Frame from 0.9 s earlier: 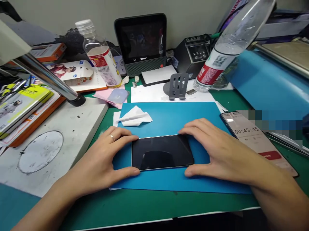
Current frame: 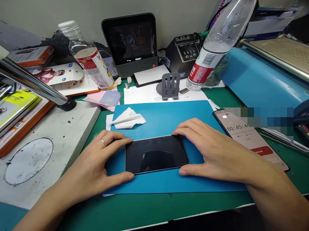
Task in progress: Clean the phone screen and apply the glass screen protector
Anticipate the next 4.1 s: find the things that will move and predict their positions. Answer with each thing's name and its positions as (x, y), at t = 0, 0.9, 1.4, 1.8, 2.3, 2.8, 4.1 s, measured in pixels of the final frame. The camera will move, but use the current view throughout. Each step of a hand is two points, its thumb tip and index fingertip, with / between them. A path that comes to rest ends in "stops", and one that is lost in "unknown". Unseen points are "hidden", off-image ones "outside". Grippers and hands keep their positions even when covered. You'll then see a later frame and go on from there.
white cleaning cloth: (128, 119) (128, 119) (136, 111) (144, 118) (140, 118) (140, 115) (124, 116)
left hand: (130, 169)/(133, 141) (123, 135)/(121, 127) (131, 117)/(132, 119) (132, 119)/(135, 115) (126, 112)/(126, 117) (127, 112)/(126, 118) (115, 106)/(120, 111)
right hand: (178, 171)/(173, 136) (158, 135)/(160, 122) (147, 123)/(144, 108) (149, 117)/(149, 118) (147, 114)/(142, 115) (151, 108)/(149, 109) (141, 137)/(135, 142)

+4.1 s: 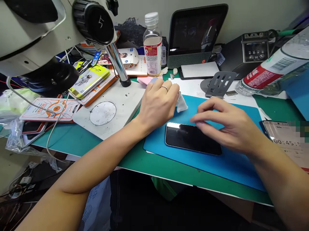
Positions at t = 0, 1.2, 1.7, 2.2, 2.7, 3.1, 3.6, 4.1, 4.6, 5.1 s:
white cleaning cloth: (181, 103) (188, 111) (170, 130) (206, 142) (191, 140) (183, 140) (193, 134) (198, 142) (174, 133) (184, 139)
left hand: (177, 93)/(177, 98) (184, 105)/(182, 107) (157, 133)/(161, 133) (178, 144)/(186, 147) unknown
right hand: (195, 122)/(188, 124) (205, 108)/(196, 108) (200, 110)/(193, 110) (208, 106)/(193, 109) (212, 107)/(192, 105) (211, 109)/(192, 105) (209, 108)/(192, 104) (211, 110)/(191, 105) (209, 109)/(190, 106) (207, 110)/(189, 105)

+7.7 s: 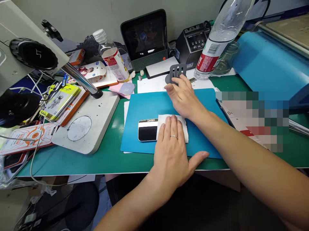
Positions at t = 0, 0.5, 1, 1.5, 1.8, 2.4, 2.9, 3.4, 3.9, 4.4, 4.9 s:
white cleaning cloth: (173, 128) (155, 129) (168, 139) (179, 131) (175, 136) (177, 132) (149, 134) (147, 140) (177, 133) (174, 136) (176, 136)
left hand: (208, 151)/(179, 120) (184, 149)/(162, 122) (198, 168)/(177, 134) (215, 157)/(187, 123) (216, 165)/(184, 127) (216, 161)/(183, 122) (177, 158)/(152, 126) (164, 159)/(153, 132) (199, 165)/(188, 129) (195, 168)/(180, 129) (192, 159)/(185, 132)
right hand: (169, 84)/(162, 90) (168, 86)/(162, 95) (167, 85)/(164, 82) (166, 86)/(163, 84) (166, 85)/(164, 81) (167, 82)/(163, 82) (169, 82)/(161, 88) (168, 82)/(160, 93) (171, 84)/(161, 94) stops

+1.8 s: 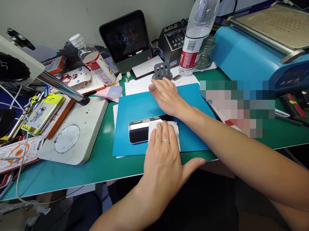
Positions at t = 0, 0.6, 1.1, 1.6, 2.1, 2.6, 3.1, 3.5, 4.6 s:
white cleaning cloth: (164, 133) (166, 130) (138, 134) (137, 141) (166, 130) (164, 133) (165, 133) (156, 138) (165, 127)
left hand: (204, 156)/(172, 123) (205, 152)/(171, 119) (167, 155)/(141, 126) (156, 158)/(143, 132) (189, 158)/(176, 125) (186, 162)/(169, 126) (183, 153)/(174, 128) (170, 158)/(166, 133) (199, 144)/(168, 117)
right hand: (149, 84)/(149, 80) (150, 81)/(149, 81) (151, 80)/(147, 87) (150, 81)/(146, 93) (153, 83)/(148, 94) (153, 83)/(149, 96) (152, 84)/(148, 96) (152, 83)/(148, 96) (147, 84)/(148, 91)

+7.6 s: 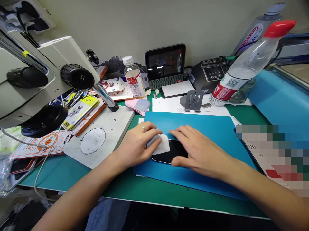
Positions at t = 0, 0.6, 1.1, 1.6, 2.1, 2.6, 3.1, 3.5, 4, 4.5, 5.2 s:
black-screen smartphone: (174, 153) (178, 156) (178, 156) (178, 156) (178, 156) (178, 156) (178, 156) (174, 154) (172, 153) (174, 144) (169, 156)
white cleaning cloth: (162, 144) (176, 154) (199, 166) (192, 164) (194, 165) (198, 167) (172, 163) (162, 134) (161, 138) (154, 139) (154, 139)
left hand: (159, 138)/(162, 134) (184, 208)/(183, 150) (208, 220)/(208, 163) (197, 209)/(201, 165) (198, 214)/(199, 164) (204, 211)/(204, 167) (168, 168)/(177, 159) (160, 132)/(160, 130) (164, 142)/(166, 135) (174, 172)/(167, 131) (179, 186)/(177, 132)
right hand: (171, 165)/(168, 137) (258, 125)/(182, 126) (249, 116)/(185, 122) (251, 119)/(185, 121) (250, 124)/(184, 121) (247, 125)/(184, 123) (178, 131)/(175, 122) (165, 159)/(165, 135) (163, 165)/(163, 146) (167, 158)/(167, 131) (181, 177)/(169, 129)

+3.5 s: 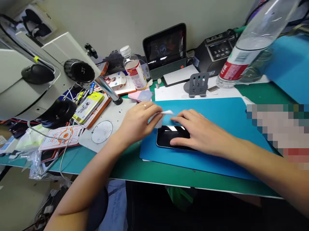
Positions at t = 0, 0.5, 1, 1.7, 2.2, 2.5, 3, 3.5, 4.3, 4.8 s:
black-screen smartphone: (179, 138) (177, 138) (177, 127) (171, 136) (166, 128) (164, 124) (163, 124) (165, 125) stops
white cleaning cloth: (164, 118) (164, 122) (155, 122) stops
left hand: (162, 116)/(162, 115) (167, 125)/(170, 120) (177, 151)/(169, 114) (181, 162)/(175, 109) (179, 153)/(165, 101) (175, 151)/(161, 101) (174, 148)/(161, 101) (175, 152)/(162, 102) (174, 152)/(162, 101) (176, 150)/(164, 101)
right hand: (169, 142)/(169, 122) (168, 148)/(167, 131) (171, 140)/(169, 114) (182, 152)/(168, 108) (169, 137)/(154, 98) (165, 132)/(140, 103) (161, 130)/(141, 105) (163, 132)/(142, 104) (162, 133)/(143, 105) (168, 130)/(146, 109)

